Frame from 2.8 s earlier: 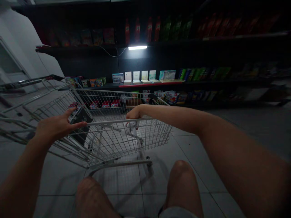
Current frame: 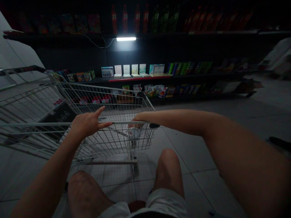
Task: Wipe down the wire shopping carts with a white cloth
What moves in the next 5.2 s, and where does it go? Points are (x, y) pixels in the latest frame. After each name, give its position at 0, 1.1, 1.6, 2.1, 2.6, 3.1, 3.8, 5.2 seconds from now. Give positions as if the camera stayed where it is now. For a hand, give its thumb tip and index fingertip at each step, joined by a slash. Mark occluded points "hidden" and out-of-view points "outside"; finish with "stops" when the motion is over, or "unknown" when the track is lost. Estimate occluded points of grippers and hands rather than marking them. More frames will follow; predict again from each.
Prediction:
wire shopping cart: (84, 118) (77, 120) (75, 121) (78, 121) (81, 117) (81, 118) (82, 119) hidden
white cloth: hidden (133, 127) (129, 128) (122, 130) (118, 119) (127, 110) (131, 100) (120, 130)
left hand: (112, 123)/(103, 107) (125, 128)/(117, 113) (120, 129)/(114, 113) (107, 134)/(106, 117) (130, 137)/(119, 133) (120, 134)/(114, 137) (113, 135)/(104, 138) unknown

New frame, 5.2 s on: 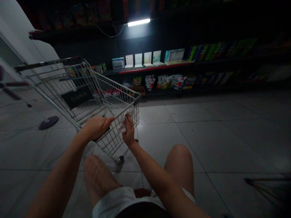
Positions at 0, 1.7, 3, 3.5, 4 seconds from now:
white cloth: (126, 121) (136, 118) hidden hidden (118, 153)
right hand: (124, 127)/(125, 117) (133, 124)/(134, 117) unknown

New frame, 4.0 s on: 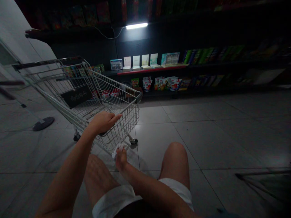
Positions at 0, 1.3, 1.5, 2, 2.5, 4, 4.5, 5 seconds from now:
wire shopping cart: (90, 104) (93, 104) (93, 102) (95, 104) (98, 105) (101, 103) stops
white cloth: (118, 151) (124, 105) (128, 100) (135, 99) (138, 121) (128, 112) (129, 113) (140, 93)
left hand: (122, 115)/(113, 124) (122, 114)/(119, 117) (122, 115)/(118, 116) (119, 119)/(114, 122) (115, 120)/(105, 125) (128, 118)/(120, 110) (128, 118)/(121, 111) (128, 119)/(128, 115)
right hand: (115, 148)/(117, 148) (129, 104)/(124, 101) (132, 102)/(127, 101) (136, 98)/(134, 99) (141, 122)/(136, 115) (127, 116)/(127, 116) (127, 118)/(128, 118) (148, 95)/(140, 91)

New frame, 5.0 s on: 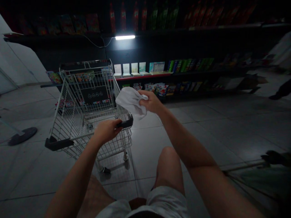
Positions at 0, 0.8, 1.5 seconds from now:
white cloth: (131, 102) (135, 111) (122, 103)
right hand: (139, 103)/(132, 100) (135, 112)/(129, 111) (122, 106)/(118, 96)

